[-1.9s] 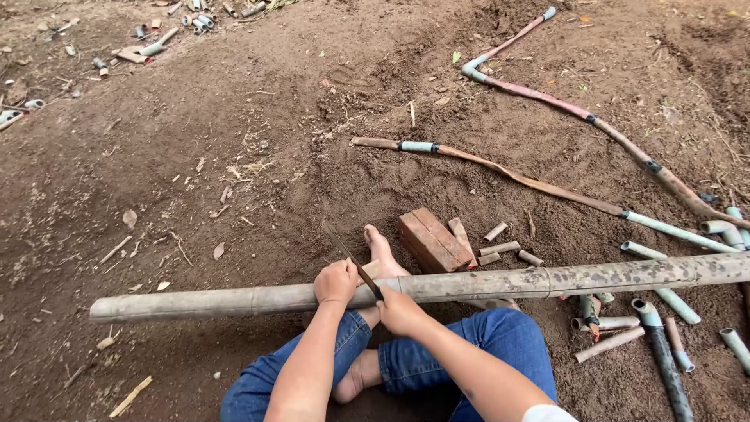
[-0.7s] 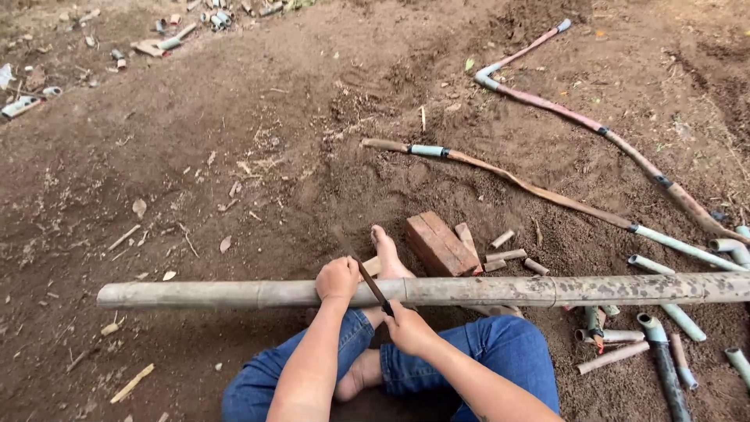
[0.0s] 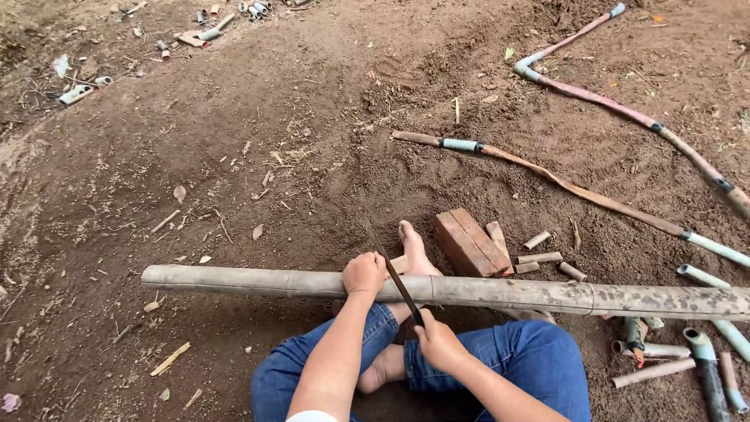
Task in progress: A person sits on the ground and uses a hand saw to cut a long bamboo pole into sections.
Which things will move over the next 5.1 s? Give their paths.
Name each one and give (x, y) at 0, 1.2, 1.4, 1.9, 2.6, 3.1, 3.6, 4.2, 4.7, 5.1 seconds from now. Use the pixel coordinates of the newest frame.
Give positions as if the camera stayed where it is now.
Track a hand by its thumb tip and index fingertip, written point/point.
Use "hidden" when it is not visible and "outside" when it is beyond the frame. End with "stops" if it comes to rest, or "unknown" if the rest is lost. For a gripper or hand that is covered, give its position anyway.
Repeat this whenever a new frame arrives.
narrow hand saw with black handle: (395, 279) (392, 275) (391, 274) (388, 270) (390, 271) (392, 276) (387, 265) (390, 270) stops
right hand: (418, 331)/(417, 315) (410, 318)/(407, 310) (411, 327)/(407, 315) (406, 312)/(404, 301) (408, 318)/(410, 303) (410, 311)/(408, 308) (405, 313)/(400, 304) (411, 325)/(406, 309) (406, 310)/(404, 305) (407, 313)/(404, 308)

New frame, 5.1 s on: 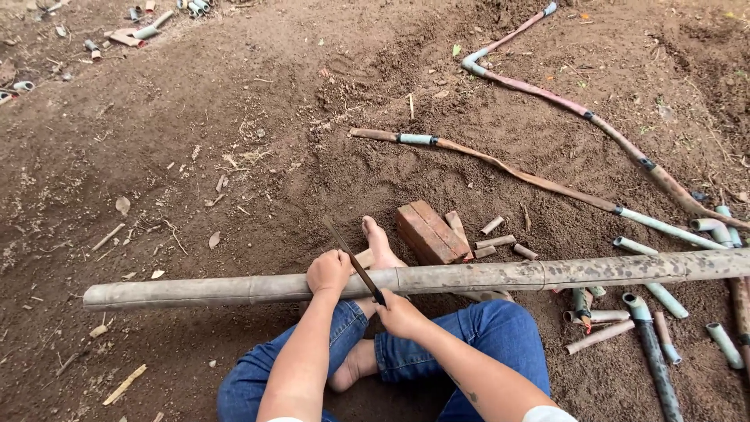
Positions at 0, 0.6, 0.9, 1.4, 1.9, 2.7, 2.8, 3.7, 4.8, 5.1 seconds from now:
right hand: (378, 307)/(374, 302) (380, 322)/(374, 313) (379, 333)/(378, 316) (393, 321)/(388, 289) (389, 310)/(381, 282) (390, 311)/(381, 286) (377, 291)/(371, 268) (386, 299)/(376, 276) (387, 301)/(377, 277) (374, 294)/(366, 270)

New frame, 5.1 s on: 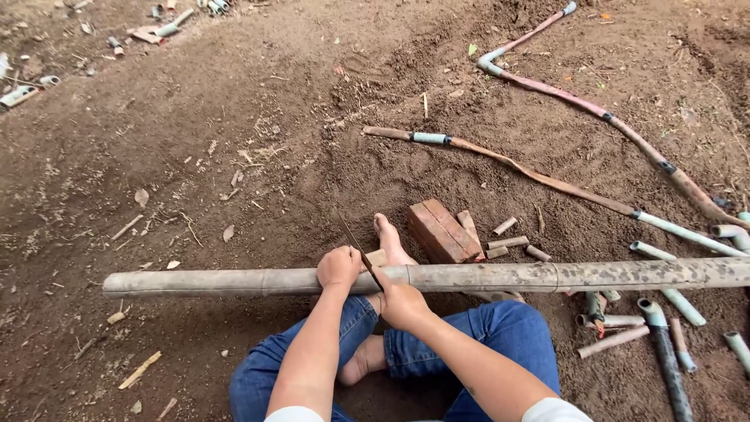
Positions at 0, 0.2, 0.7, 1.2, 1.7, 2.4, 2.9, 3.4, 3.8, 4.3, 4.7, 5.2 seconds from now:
narrow hand saw with black handle: (364, 258) (370, 265) (365, 262) (363, 258) (366, 266) (368, 267) (370, 269) (369, 268) (364, 264) (368, 267) stops
right hand: (384, 290)/(377, 266) (392, 299)/(383, 274) (385, 295)/(380, 270) (393, 296)/(379, 272) (388, 311)/(383, 278) (386, 316)/(384, 280) (397, 316)/(390, 285) (396, 310)/(388, 286) (383, 293)/(376, 270) (386, 294)/(383, 273) (397, 310)/(391, 287) (395, 312)/(388, 287)

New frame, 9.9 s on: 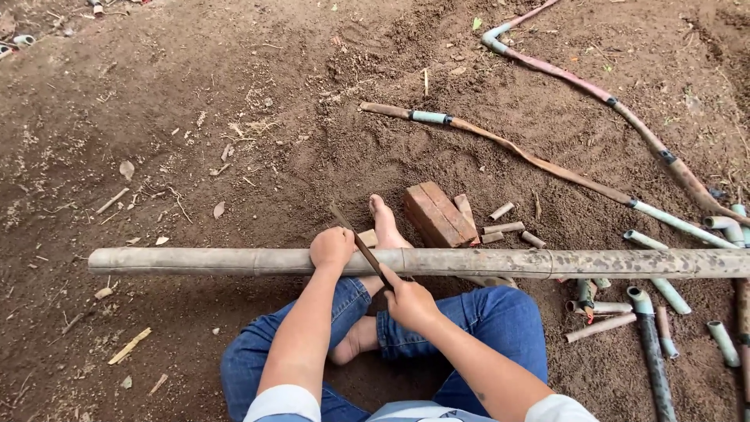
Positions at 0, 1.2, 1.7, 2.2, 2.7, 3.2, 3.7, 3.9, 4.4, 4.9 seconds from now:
right hand: (391, 290)/(386, 266) (384, 291)/(379, 266) (383, 291)/(377, 266) (386, 294)/(383, 268) (389, 292)/(384, 270) (389, 298)/(384, 274) (376, 274)/(372, 251) (376, 275)/(372, 251) (386, 289)/(381, 266) (393, 293)/(390, 269)

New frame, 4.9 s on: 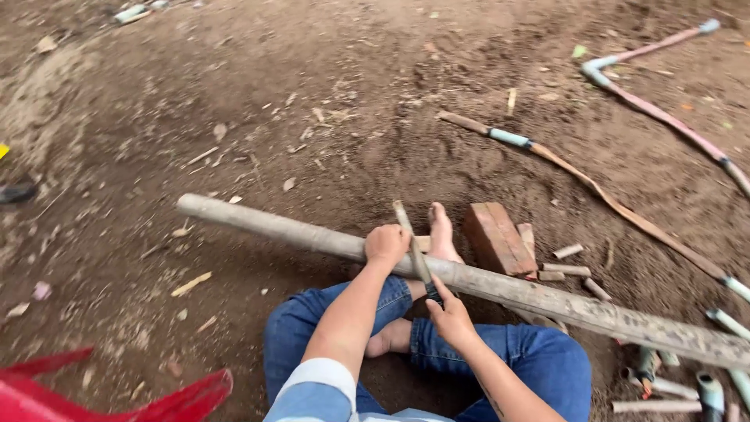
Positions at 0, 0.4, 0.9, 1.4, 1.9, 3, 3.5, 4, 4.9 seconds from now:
narrow hand saw with black handle: (416, 252) (416, 248) (422, 233) (417, 222) (410, 216) (417, 241) (405, 226) (405, 224) (404, 233)
small pale wooden stick: (418, 244) (421, 244) (416, 233) (417, 238) (421, 232) (417, 228) (411, 224) stops
right hand: (431, 303)/(432, 278) (434, 297)/(434, 273) (444, 299)/(445, 268) (437, 285)/(438, 254) (426, 269)/(427, 238) (441, 309)/(440, 275) (425, 281)/(423, 253) (429, 273)/(424, 248) (430, 286)/(426, 254)

